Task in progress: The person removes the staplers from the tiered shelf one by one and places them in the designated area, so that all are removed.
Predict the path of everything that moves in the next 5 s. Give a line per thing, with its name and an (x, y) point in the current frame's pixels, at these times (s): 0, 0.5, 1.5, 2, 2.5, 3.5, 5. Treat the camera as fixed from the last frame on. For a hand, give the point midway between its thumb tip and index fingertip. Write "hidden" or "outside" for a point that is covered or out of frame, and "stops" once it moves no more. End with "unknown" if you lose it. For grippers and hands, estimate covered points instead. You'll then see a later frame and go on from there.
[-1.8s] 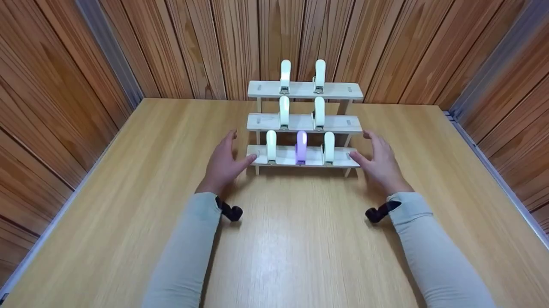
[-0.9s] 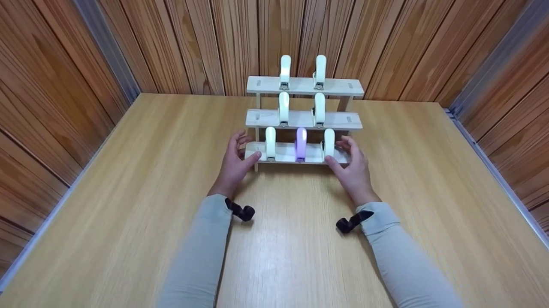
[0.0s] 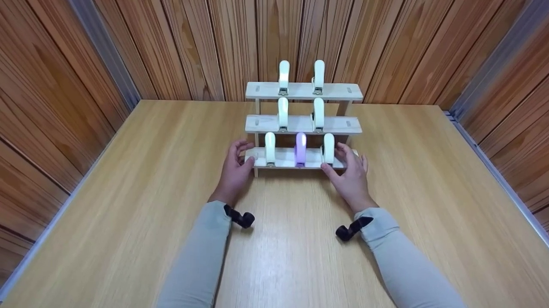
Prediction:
pale green stapler: (329, 149) (328, 149) (331, 151) (347, 152) (360, 153) (371, 144) (370, 143)
right hand: (333, 154) (332, 154) (340, 157) (356, 159) (368, 160) (379, 150) (376, 150)

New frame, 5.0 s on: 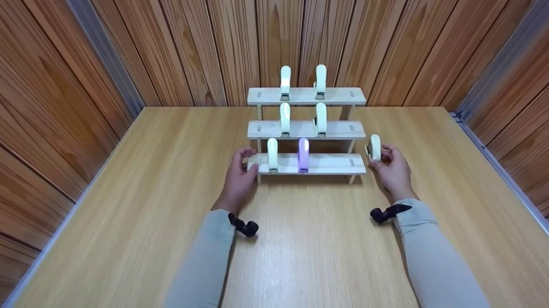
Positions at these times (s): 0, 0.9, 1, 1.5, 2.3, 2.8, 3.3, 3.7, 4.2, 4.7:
purple stapler: (304, 154) (304, 154) (304, 154) (304, 154) (304, 154) (304, 154) (304, 154) (304, 154) (303, 154) (322, 154)
right hand: (381, 154) (385, 146) (383, 146) (361, 151) (327, 155) (312, 158) (307, 159) (308, 159) (309, 159) (327, 159)

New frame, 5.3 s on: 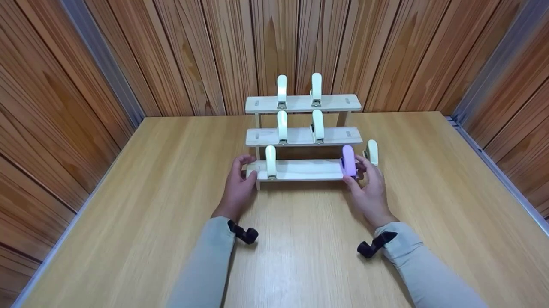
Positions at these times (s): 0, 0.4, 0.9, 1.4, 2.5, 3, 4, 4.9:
purple stapler: (348, 161) (362, 161) (373, 158) (384, 155) (387, 152) (383, 146) stops
right hand: (354, 167) (368, 168) (380, 164) (390, 161) (394, 154) (391, 150) (389, 147) (407, 146)

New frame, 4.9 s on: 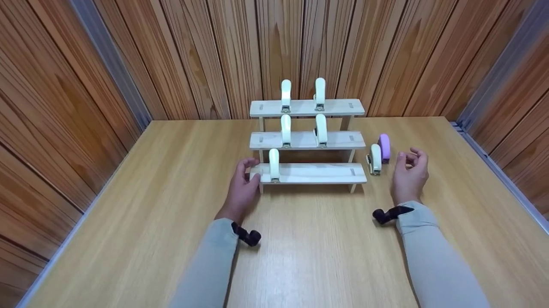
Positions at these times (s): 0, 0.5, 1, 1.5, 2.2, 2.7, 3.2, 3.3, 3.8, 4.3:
right hand: (410, 150) (387, 154) (362, 160) (348, 163) (317, 167) (298, 169) (282, 172) (281, 171) stops

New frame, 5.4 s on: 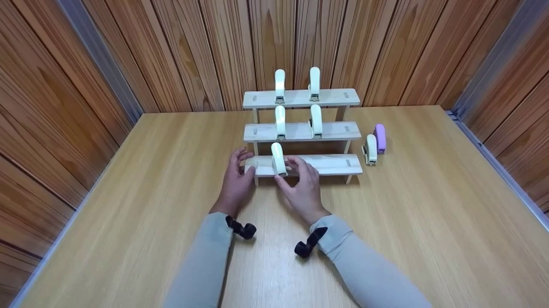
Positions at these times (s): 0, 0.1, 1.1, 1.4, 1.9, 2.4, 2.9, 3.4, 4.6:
pale green stapler: (278, 159) (282, 159) (311, 161) (319, 162) (334, 162) (348, 162) (357, 161) (365, 159) (395, 153)
right hand: (286, 168) (289, 168) (320, 170) (329, 171) (343, 171) (357, 172) (366, 171) (374, 169) (402, 162)

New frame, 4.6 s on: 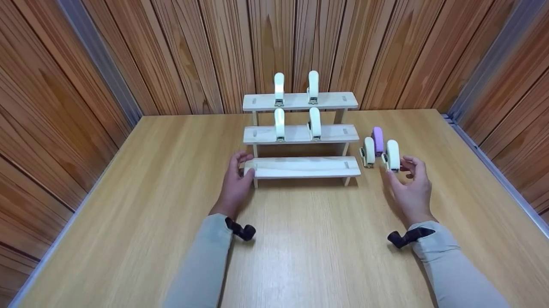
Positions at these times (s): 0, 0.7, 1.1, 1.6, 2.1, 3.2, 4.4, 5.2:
pale green stapler: (392, 156) (400, 155) (399, 154) (397, 155) (397, 153) (396, 148) (396, 147) (393, 144)
right hand: (399, 164) (406, 161) (406, 161) (404, 160) (404, 159) (403, 156) (402, 155) (399, 151)

